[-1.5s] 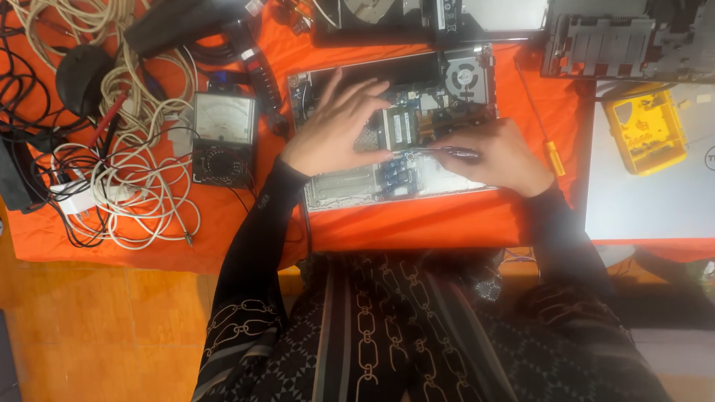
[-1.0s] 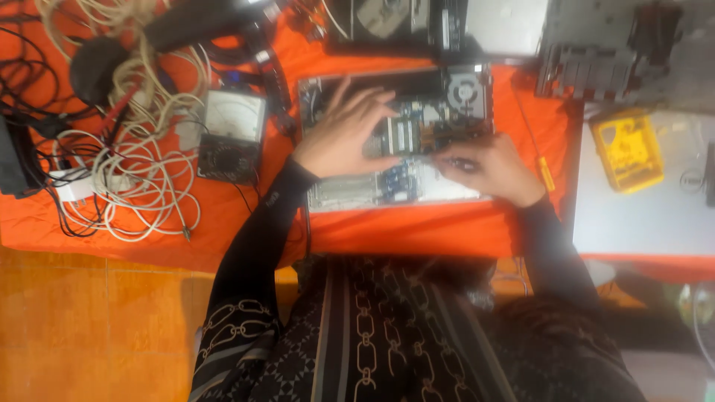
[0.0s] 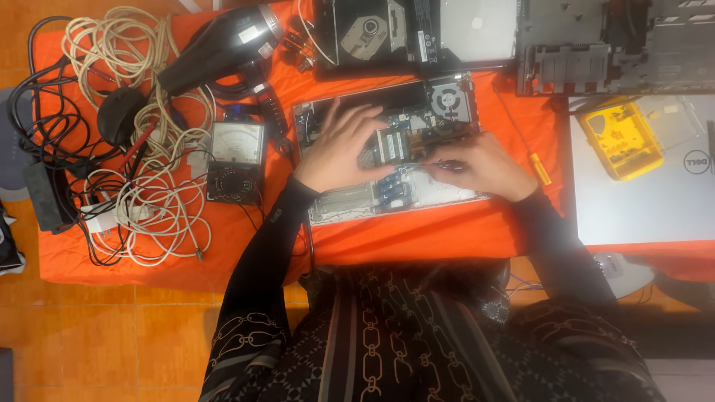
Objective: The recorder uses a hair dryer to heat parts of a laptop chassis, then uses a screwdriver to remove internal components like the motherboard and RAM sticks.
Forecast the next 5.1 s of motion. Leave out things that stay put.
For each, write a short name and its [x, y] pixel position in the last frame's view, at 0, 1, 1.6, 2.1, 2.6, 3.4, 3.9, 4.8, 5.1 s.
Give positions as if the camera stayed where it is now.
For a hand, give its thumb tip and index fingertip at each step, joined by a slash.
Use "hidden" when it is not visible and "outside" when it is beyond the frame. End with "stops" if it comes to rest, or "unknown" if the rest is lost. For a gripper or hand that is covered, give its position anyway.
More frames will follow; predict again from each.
green RAM stick with white label: [387, 146] [387, 146] [387, 146] [387, 146] [387, 146] [376, 144] [372, 123] [347, 111] [347, 112]
screwdriver with translucent red-purple handle: [441, 165] [444, 160] [465, 102] [473, 97] [478, 93] [470, 97] [467, 99] [470, 101] [475, 105]
left hand: [392, 171]/[382, 126] [391, 173]/[380, 127] [391, 171]/[379, 127] [391, 171]/[379, 127] [392, 171]/[380, 123] [393, 170]/[382, 123] [387, 149]/[373, 97] [365, 126]/[342, 91] [364, 129]/[344, 94]
right hand: [430, 173]/[429, 167] [435, 169]/[430, 161] [465, 111]/[467, 93] [473, 102]/[483, 93] [478, 99]/[485, 89] [468, 103]/[470, 91] [465, 105]/[470, 90] [470, 108]/[473, 98] [471, 108]/[476, 102]

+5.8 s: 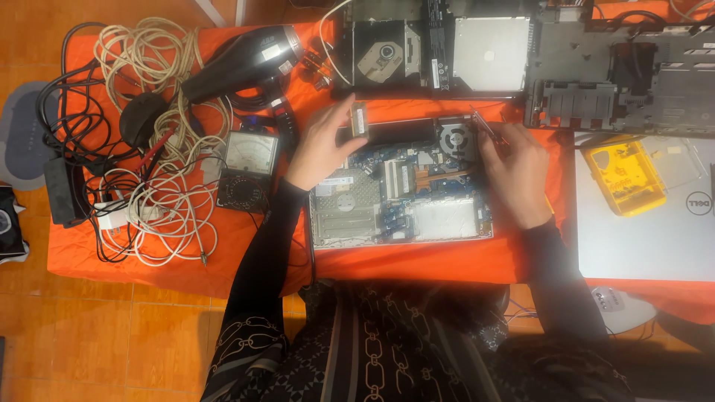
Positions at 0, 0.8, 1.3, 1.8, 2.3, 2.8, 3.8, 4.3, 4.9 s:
green RAM stick with white label: [359, 121] [343, 126] [364, 123] [378, 126] [381, 125] [321, 82] [346, 107] [355, 106] [349, 104]
screwdriver with translucent red-purple handle: [486, 128] [499, 139] [484, 160] stops
left hand: [364, 142]/[353, 94] [343, 111]/[324, 70] [353, 117]/[336, 85] [364, 135]/[355, 93] [363, 135]/[363, 106] [309, 96]/[302, 73] [338, 113]/[335, 93] [346, 119]/[345, 98] [338, 116]/[334, 95]
right hand: [485, 135]/[489, 129] [498, 148]/[503, 130] [391, 142]/[393, 126] [399, 138]/[394, 142] [398, 142]/[394, 144] [389, 157]/[392, 137] [400, 156]/[397, 141] [406, 144]/[404, 133] [448, 113]/[440, 113]

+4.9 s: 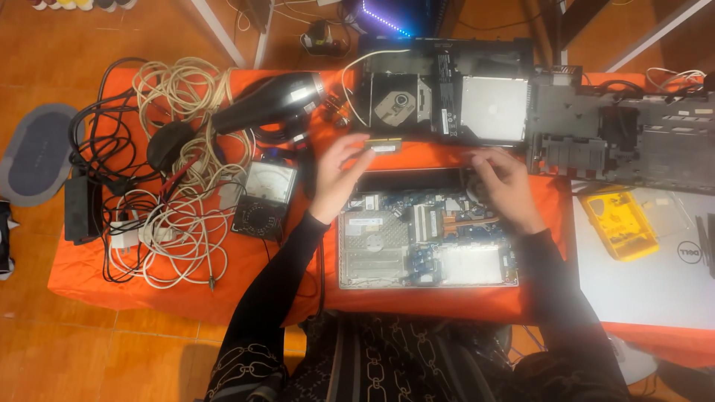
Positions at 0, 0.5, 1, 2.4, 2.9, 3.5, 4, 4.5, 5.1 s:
green RAM stick with white label: [383, 145] [389, 151] [420, 181] [417, 178] [403, 180] [388, 198] stops
red multimeter probe: [181, 175] [181, 175] [181, 175] [181, 175] [181, 175] hidden hidden hidden [291, 192]
left hand: [371, 155]/[368, 136] [373, 160]/[369, 143] [393, 188]/[394, 179] [394, 189]/[396, 168] [387, 184]/[389, 174] [371, 169]/[365, 156] [172, 178]/[160, 185] [159, 179]/[153, 185] [279, 225]/[281, 198]
right hand: [475, 159]/[466, 158] [465, 168]/[461, 160] [434, 193]/[434, 180] [431, 190]/[434, 188] [436, 187]/[435, 180] [439, 183]/[437, 179] [435, 180]/[434, 176] [431, 189]/[430, 184] [431, 208]/[435, 182]

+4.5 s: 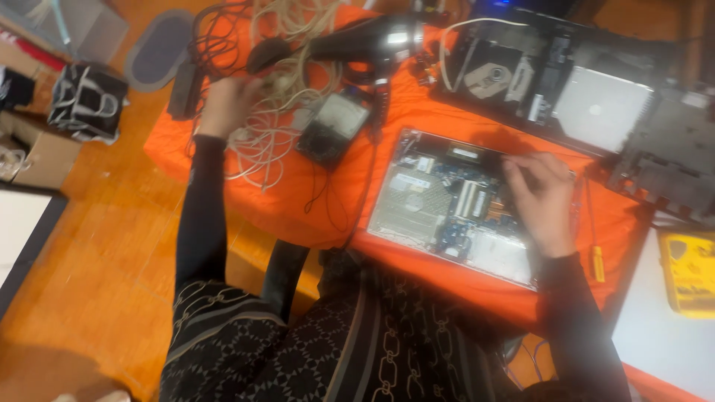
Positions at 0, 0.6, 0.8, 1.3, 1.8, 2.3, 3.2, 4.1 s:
red multimeter probe: hidden [380, 104] [480, 171] [507, 206] [517, 197] [526, 168] [507, 183] [505, 183]
black multimeter probe: hidden hidden hidden [506, 186] [491, 171] [462, 135] [456, 147] [458, 149]
left hand: [258, 83]/[252, 88] [358, 142]/[370, 116] [459, 188]/[473, 173] [483, 235]/[519, 200] [484, 176]/[495, 165] [456, 134]/[460, 126] [456, 138]/[456, 139] [459, 143]/[459, 144]
right hand: [508, 166]/[509, 161] [503, 182]/[518, 157] [490, 192]/[520, 154] [501, 196]/[510, 172] [507, 185]/[510, 165] [515, 167]/[516, 152] [491, 179]/[487, 172] [490, 181]/[487, 172]

